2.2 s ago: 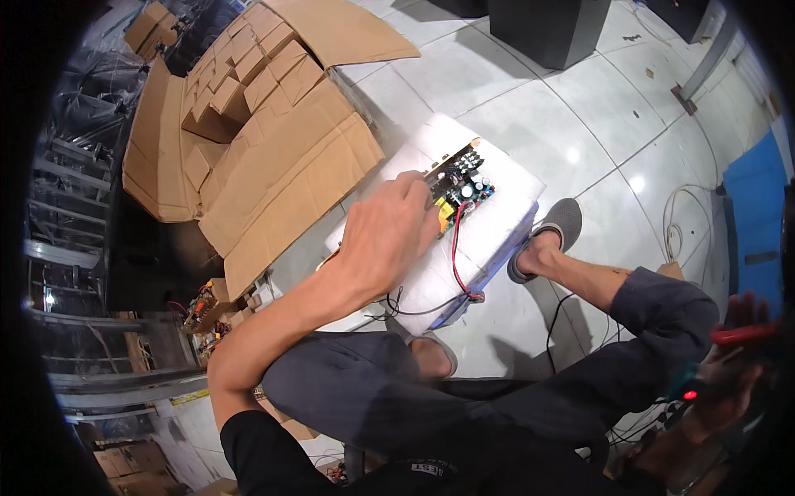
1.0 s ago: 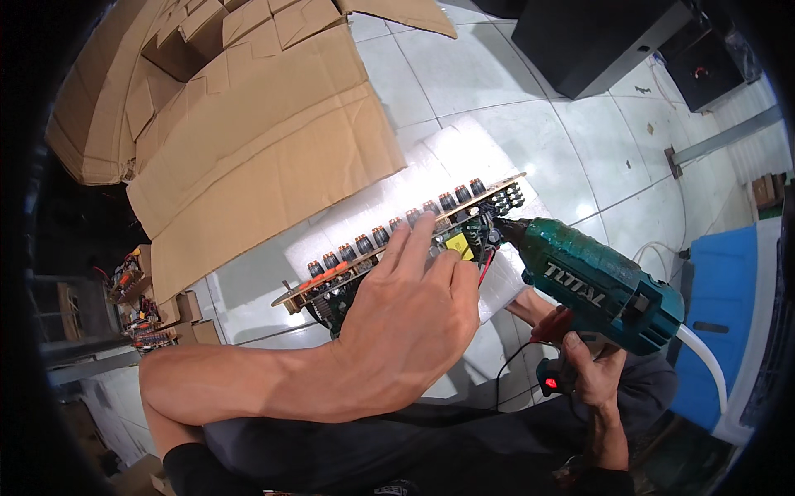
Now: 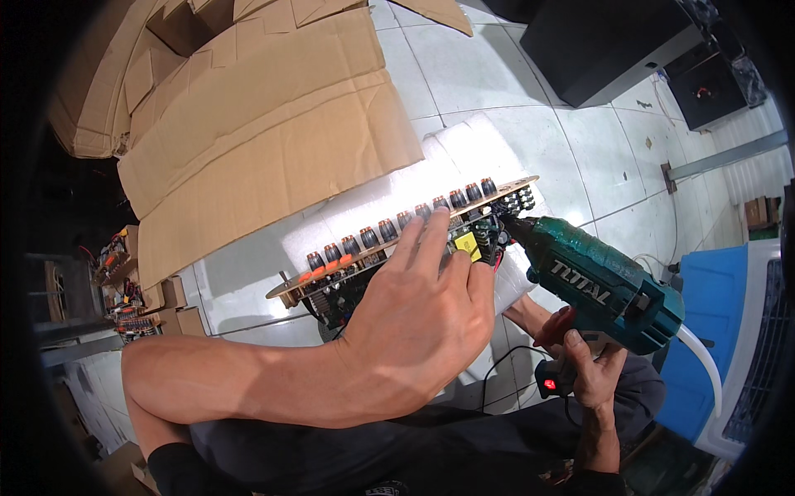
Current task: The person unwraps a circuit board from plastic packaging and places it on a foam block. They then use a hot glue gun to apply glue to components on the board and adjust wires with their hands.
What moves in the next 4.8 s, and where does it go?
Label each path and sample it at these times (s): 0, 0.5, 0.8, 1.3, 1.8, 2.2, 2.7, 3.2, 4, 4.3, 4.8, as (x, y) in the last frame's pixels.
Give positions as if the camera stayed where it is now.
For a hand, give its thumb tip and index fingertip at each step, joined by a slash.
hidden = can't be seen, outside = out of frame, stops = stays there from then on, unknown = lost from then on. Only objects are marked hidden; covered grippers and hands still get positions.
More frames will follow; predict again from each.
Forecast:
teal hot glue gun: (598, 283) (600, 283) (601, 281) (593, 293) (600, 292) (595, 293) (576, 298) (576, 303) (578, 297) stops
circuit board with knob panel: (407, 253) (405, 252) (405, 251) (406, 250) (407, 251) (423, 243) (443, 241) (440, 243) (435, 244) (437, 243) (441, 242)
left hand: (459, 302)/(457, 284) (459, 304)/(453, 281) (458, 305)/(451, 280) (460, 303)/(452, 282) (456, 307)/(451, 283) (440, 292)/(443, 265) (421, 255)/(420, 245) (420, 257)/(420, 244) (424, 260)/(417, 248) (423, 259)/(420, 247) (427, 258)/(422, 241)
right hand: (566, 333)/(568, 310) (569, 339)/(573, 310) (571, 336)/(574, 309) (552, 344)/(563, 312) (562, 347)/(574, 317) (559, 343)/(563, 314) (541, 344)/(541, 329) (540, 350)/(546, 321) (542, 345)/(543, 322) stops

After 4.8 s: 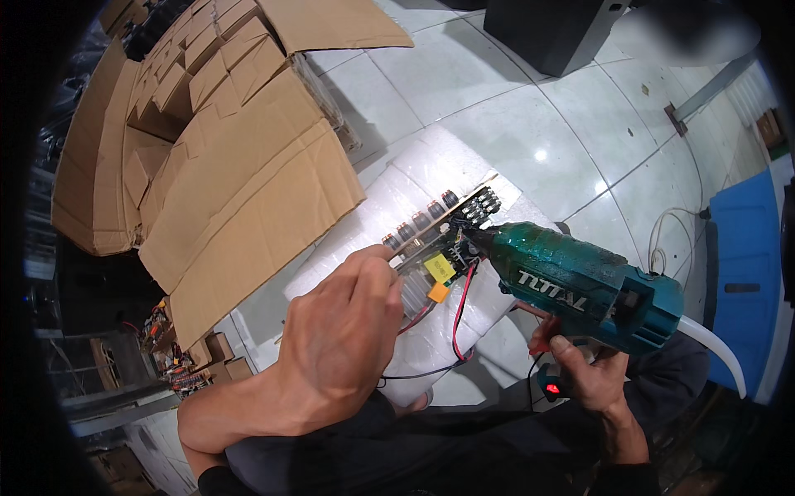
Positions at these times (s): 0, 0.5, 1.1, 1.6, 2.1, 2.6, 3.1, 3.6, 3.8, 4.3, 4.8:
teal hot glue gun: (583, 285) (577, 291) (578, 292) (580, 290) (586, 299) (614, 309) (617, 302) (622, 313) stops
left hand: (394, 290)/(384, 277) (391, 287)/(386, 264) (393, 292)/(384, 274) (393, 288)/(384, 278) (417, 261)/(407, 253) (452, 223)/(456, 196) (461, 224)/(454, 222) (485, 189)/(478, 188) (475, 197)/(468, 195) (473, 218)/(469, 214) (473, 237)/(468, 233)
right hand: (550, 342)/(549, 318) (544, 347)/(546, 326) (547, 348)/(545, 332) (549, 346)/(545, 331) (552, 348)/(550, 323) (564, 341)/(566, 319) (574, 324)/(566, 316) (576, 324)/(570, 321) (567, 326)/(562, 323) (573, 323)/(564, 314) (576, 324)/(567, 314)

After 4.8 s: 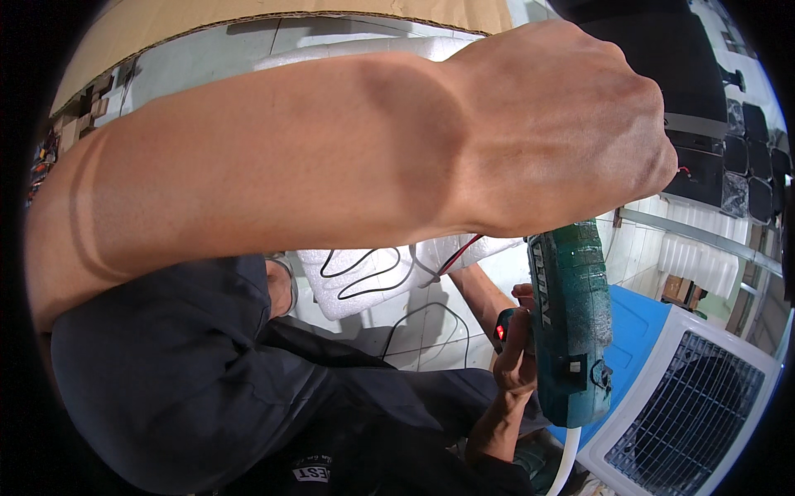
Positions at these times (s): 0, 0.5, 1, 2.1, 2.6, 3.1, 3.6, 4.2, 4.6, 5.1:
left hand: (589, 180)/(584, 172) (592, 182)/(581, 181) (592, 173)/(581, 171) (595, 184)/(587, 182) (598, 179)/(591, 181) (592, 168)/(585, 167) (605, 184)/(588, 185) (596, 171)/(581, 171) (591, 178)/(580, 174) (591, 176)/(579, 170)

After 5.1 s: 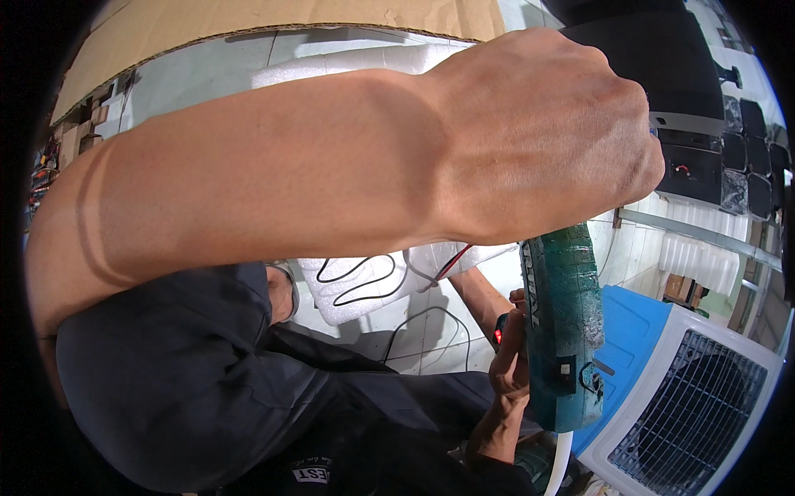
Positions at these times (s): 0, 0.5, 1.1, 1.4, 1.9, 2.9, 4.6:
left hand: (579, 173)/(567, 168) (580, 171)/(561, 169) (577, 169)/(563, 166) (574, 165)/(562, 164) (579, 169)/(569, 162) (570, 158)/(558, 156) (570, 162)/(562, 152)

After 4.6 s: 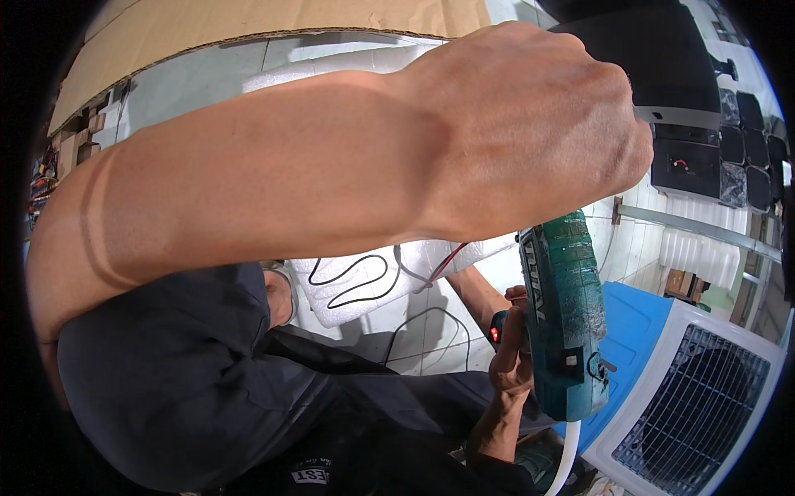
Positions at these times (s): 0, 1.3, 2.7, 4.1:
teal hot glue gun: (564, 309) (559, 310) (556, 303) (566, 399)
left hand: (567, 160)/(559, 150) (571, 163)/(555, 156) (579, 147)/(556, 134) (456, 35)/(440, 36)
right hand: (520, 311)/(516, 299) (521, 317)/(519, 301) (519, 310)/(519, 294) (561, 402)/(552, 391)

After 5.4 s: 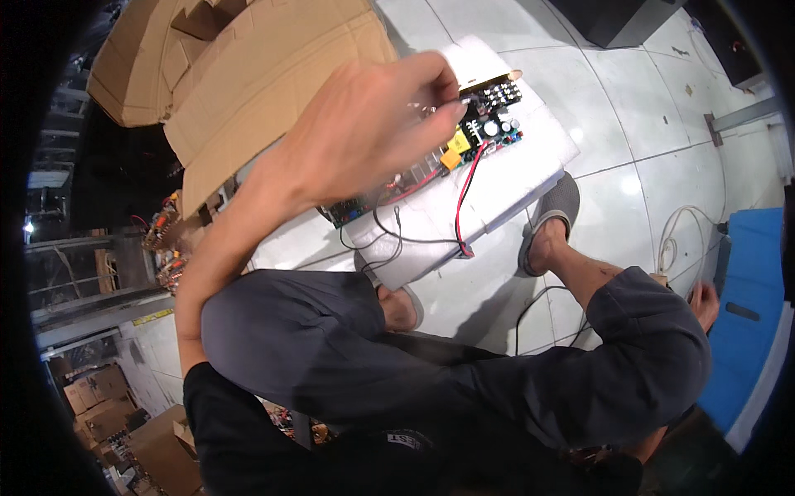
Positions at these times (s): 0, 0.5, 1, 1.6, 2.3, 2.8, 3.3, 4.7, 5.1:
black cable: (376, 213) (385, 219) (389, 219) (387, 217) (383, 215) (385, 214) (383, 213) (431, 183) (453, 156)
left hand: (449, 113)/(434, 101) (463, 117)/(448, 99) (471, 120)/(455, 100) (471, 120)/(456, 102) (461, 124)/(449, 105) (464, 122)/(453, 105) (458, 121)/(447, 104) (444, 114)/(445, 116) (385, 169)/(387, 152)
right hand: (696, 287)/(698, 290) (538, 122)/(522, 109) (525, 117)/(507, 105) (527, 115)/(511, 106) (526, 121)/(519, 104) (523, 117)/(520, 103) (521, 116)/(516, 106) (480, 274)/(452, 241) (488, 229)/(465, 206)

